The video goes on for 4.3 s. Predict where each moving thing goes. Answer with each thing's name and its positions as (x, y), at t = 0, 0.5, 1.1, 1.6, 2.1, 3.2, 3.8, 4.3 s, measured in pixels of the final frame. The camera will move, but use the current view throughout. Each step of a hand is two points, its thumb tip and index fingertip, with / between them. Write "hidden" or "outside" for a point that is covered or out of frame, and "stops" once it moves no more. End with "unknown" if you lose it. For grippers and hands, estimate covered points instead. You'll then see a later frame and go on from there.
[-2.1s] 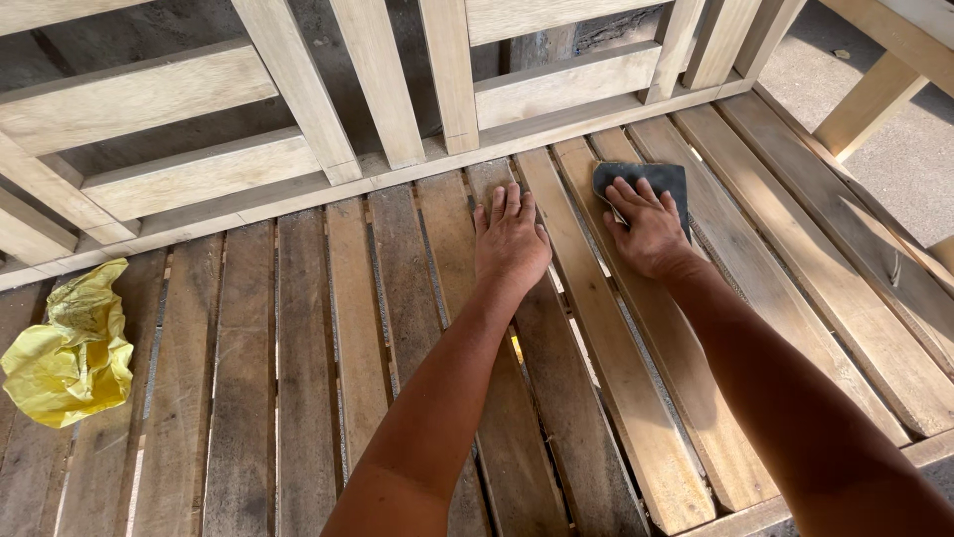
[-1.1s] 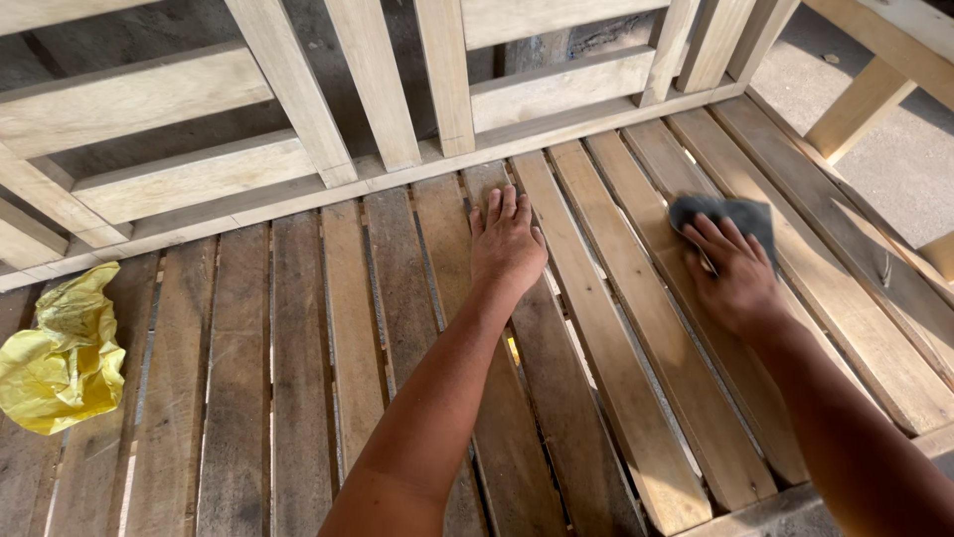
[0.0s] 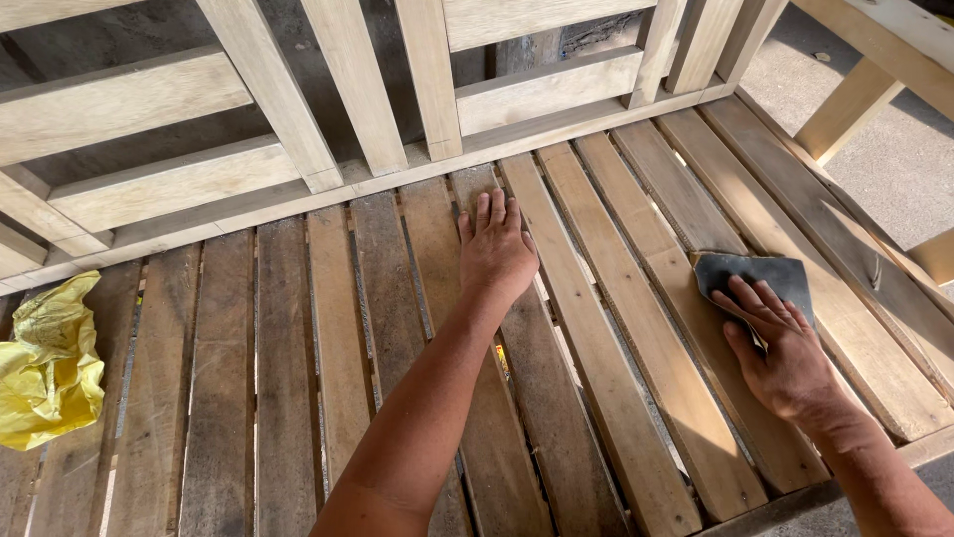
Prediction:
dark gray sandpaper sheet: (754, 291) (671, 178) (741, 274) (741, 278) (670, 347) (530, 237) (572, 299) (522, 328)
left hand: (523, 232)/(508, 198) (521, 238)/(505, 201) (517, 232)/(504, 195) (515, 229)/(501, 196) (508, 292)/(501, 250) (479, 245)/(474, 226) (520, 259)/(532, 202) (523, 360)/(530, 326)
right hand: (724, 322)/(714, 288) (634, 198)/(634, 172) (705, 311)/(699, 275) (706, 311)/(701, 268) (639, 399)/(629, 341) (496, 284)/(491, 235) (619, 279)/(589, 264) (604, 250)/(609, 228)

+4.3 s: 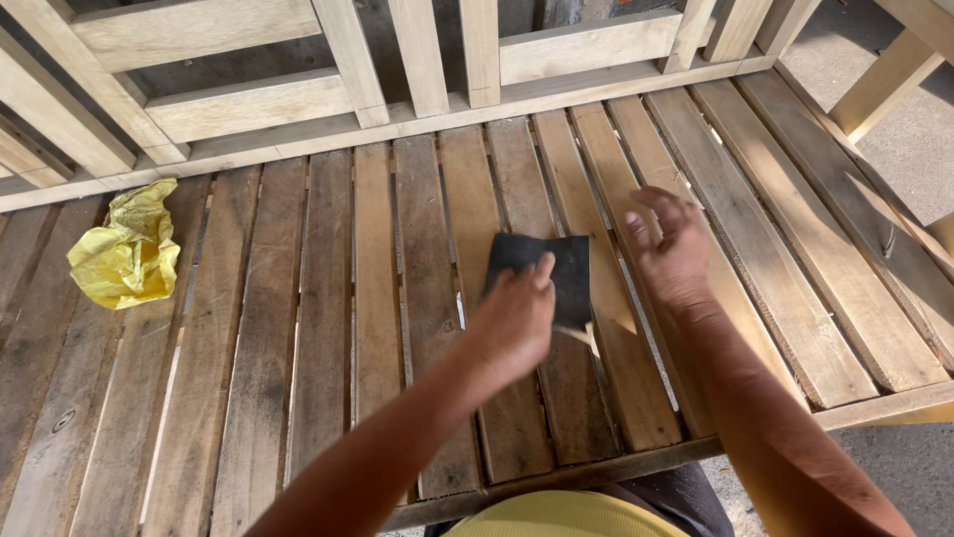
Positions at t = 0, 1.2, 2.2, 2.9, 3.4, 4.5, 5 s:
dark gray sandpaper sheet: (540, 280) (507, 154) (521, 224) (524, 240) (516, 177) (529, 219) (509, 237)
left hand: (537, 309)/(547, 280) (552, 180)/(537, 133) (558, 253)/(541, 210) (560, 276)/(544, 228) (559, 196)/(542, 156) (565, 244)/(550, 207) (546, 268)/(527, 225)
right hand: (627, 217)/(634, 197) (588, 231)/(600, 198) (582, 234)/(598, 196) (585, 232)/(598, 196) (588, 232)/(599, 195) stops

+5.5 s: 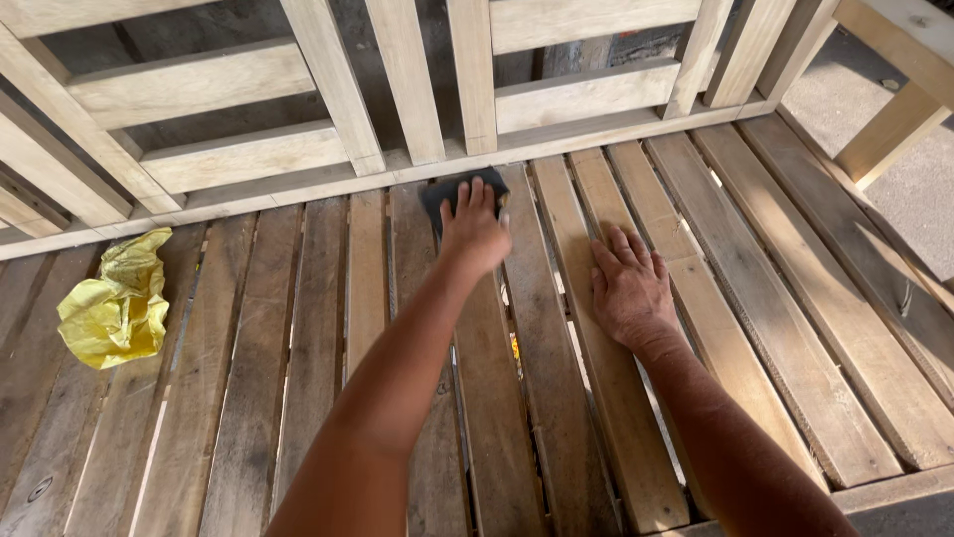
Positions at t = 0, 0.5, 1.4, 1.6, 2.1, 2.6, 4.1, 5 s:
dark gray sandpaper sheet: (464, 201) (471, 215) (474, 201) (480, 235) (499, 196) (516, 265) (501, 313) (482, 237)
left hand: (504, 220)/(482, 186) (511, 227)/(492, 196) (515, 213)/(492, 179) (524, 255)/(499, 215) (541, 218)/(523, 179) (555, 300)/(554, 254) (538, 349)/(532, 299) (523, 261)/(512, 221)

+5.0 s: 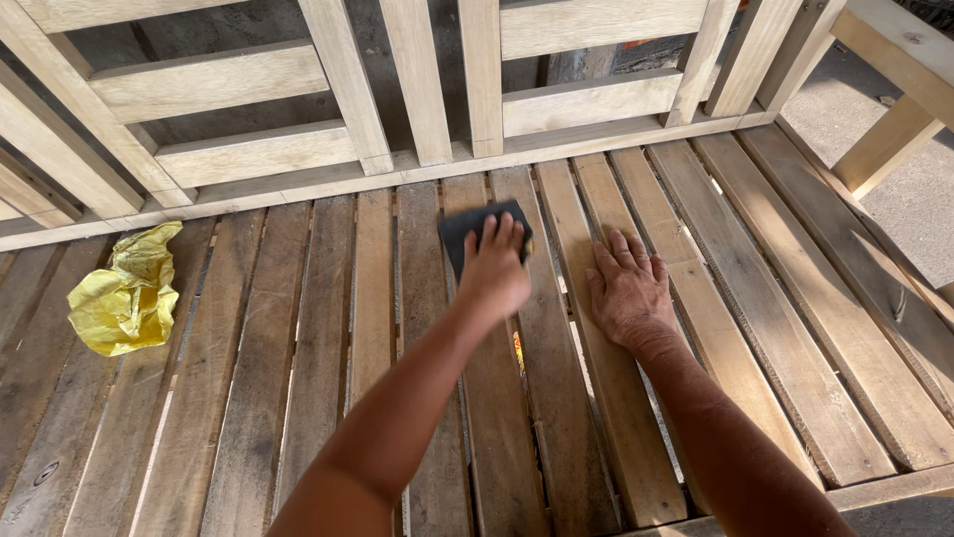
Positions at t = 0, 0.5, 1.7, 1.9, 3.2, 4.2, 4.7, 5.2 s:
dark gray sandpaper sheet: (484, 240) (499, 319) (453, 222) (466, 221) (549, 365) (470, 220) (464, 243) (469, 270)
left hand: (525, 265)/(515, 225) (537, 357)/(526, 303) (482, 241)/(480, 202) (486, 246)/(499, 207) (587, 416)/(591, 353) (520, 235)/(504, 201) (510, 258)/(497, 223) (515, 285)/(504, 253)
right hand: (589, 271)/(601, 240) (590, 270)/(603, 238) (593, 269)/(601, 240) (593, 271)/(603, 240) (607, 256)/(610, 241) (603, 257)/(604, 244) (594, 267)/(601, 249) (592, 263)/(599, 246)

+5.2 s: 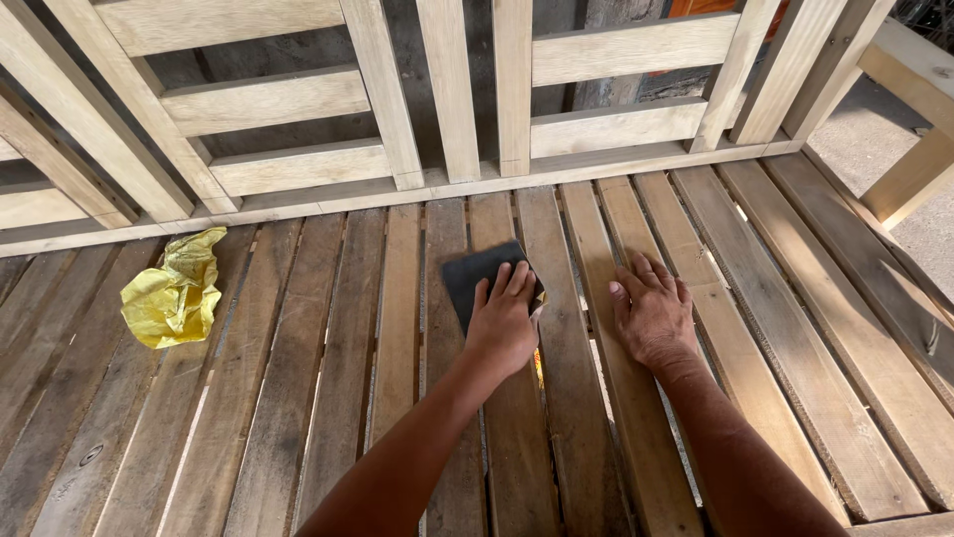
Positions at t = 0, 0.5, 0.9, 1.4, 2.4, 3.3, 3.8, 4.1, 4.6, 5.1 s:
dark gray sandpaper sheet: (490, 285) (487, 241) (491, 302) (485, 323) (505, 309) (529, 277) (531, 293) (541, 334) (524, 267) (507, 280)
left hand: (535, 302)/(525, 270) (536, 248)/(522, 220) (528, 344)/(527, 295) (518, 357)/(519, 314) (550, 330)/(548, 297) (576, 300)/(573, 271) (576, 314)/(574, 279) (586, 366)/(583, 328) (572, 280)/(563, 247) (554, 300)/(548, 266)
right hand: (613, 284)/(621, 267) (615, 282)/(620, 266) (615, 293)/(622, 272) (623, 334)/(623, 300) (624, 314)/(614, 288) (631, 308)/(620, 282) (628, 294)/(618, 269) stops

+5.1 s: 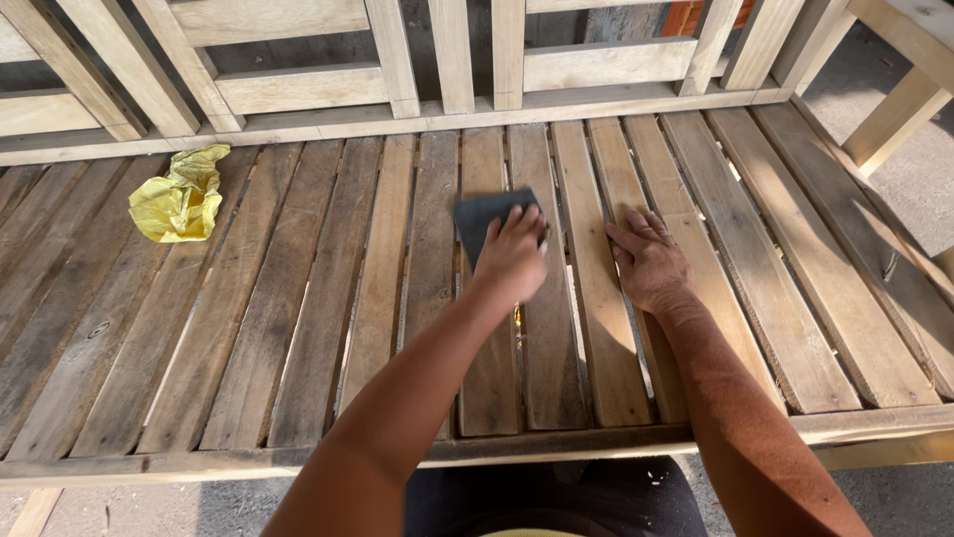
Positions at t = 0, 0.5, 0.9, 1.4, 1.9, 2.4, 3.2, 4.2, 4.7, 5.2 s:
dark gray sandpaper sheet: (499, 227) (496, 270) (496, 233) (500, 208) (507, 243) (500, 265) (497, 204) (501, 218) (518, 164) (516, 179)
left hand: (543, 247)/(541, 215) (534, 299)/(536, 270) (541, 254)/(536, 224) (544, 219)/(541, 196) (546, 274)/(548, 244) (541, 292)/(540, 259) (540, 219)/(533, 197) (544, 241)/(539, 214) (561, 172)/(556, 154) (557, 196)/(555, 175)
right hand: (616, 247)/(609, 225) (614, 248)/(606, 226) (614, 245)/(607, 222) (615, 247)/(608, 224) (616, 252)/(609, 228) (615, 253)/(608, 229) (615, 259)/(609, 235) (617, 263)/(609, 239) (617, 266)/(609, 242) (612, 271)/(606, 246)

